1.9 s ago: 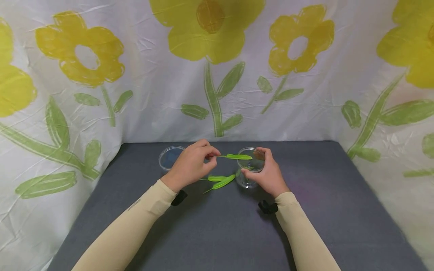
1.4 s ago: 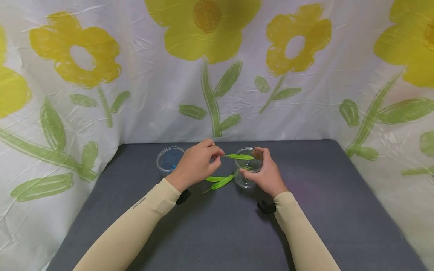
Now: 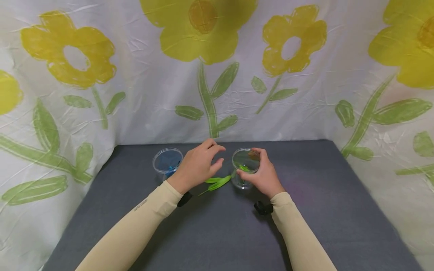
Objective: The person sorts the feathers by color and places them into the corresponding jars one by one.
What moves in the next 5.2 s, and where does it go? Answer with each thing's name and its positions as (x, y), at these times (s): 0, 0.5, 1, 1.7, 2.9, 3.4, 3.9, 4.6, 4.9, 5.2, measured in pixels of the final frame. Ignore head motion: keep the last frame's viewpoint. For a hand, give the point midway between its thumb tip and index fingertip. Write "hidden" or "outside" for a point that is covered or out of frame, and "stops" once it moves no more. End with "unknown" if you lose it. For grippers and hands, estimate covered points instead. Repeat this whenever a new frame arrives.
green feather: (213, 180) (213, 180) (213, 180) (213, 180) (211, 177) (211, 177) (212, 179) (214, 173) (216, 167) (218, 168)
left hand: (220, 155) (210, 167) (205, 174) (200, 178) (195, 182) (195, 183) (196, 187) (196, 185) (199, 178) (202, 174)

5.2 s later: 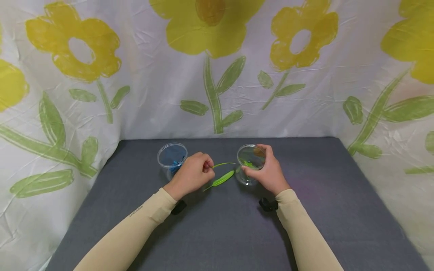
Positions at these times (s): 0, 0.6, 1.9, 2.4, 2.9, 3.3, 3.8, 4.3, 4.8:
green feather: (223, 164) (234, 154) (243, 154) (250, 154) (250, 162) stops
left hand: (207, 170) (213, 163) (229, 155) (238, 154) (238, 154) (223, 161) (207, 184) (203, 187) (203, 187)

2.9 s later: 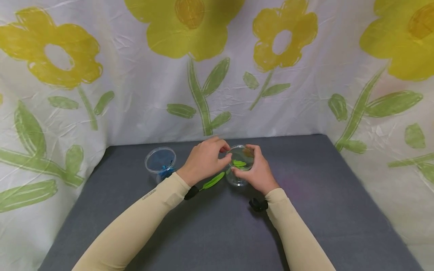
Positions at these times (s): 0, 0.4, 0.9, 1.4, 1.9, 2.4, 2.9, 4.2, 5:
green feather: (213, 181) (213, 181) (213, 181) (213, 181) (213, 181) (212, 182) (212, 182) (208, 174) (210, 159)
left hand: (226, 155) (211, 163) (196, 187) (193, 190) (193, 190) (192, 193) (192, 194) (192, 191) (191, 169)

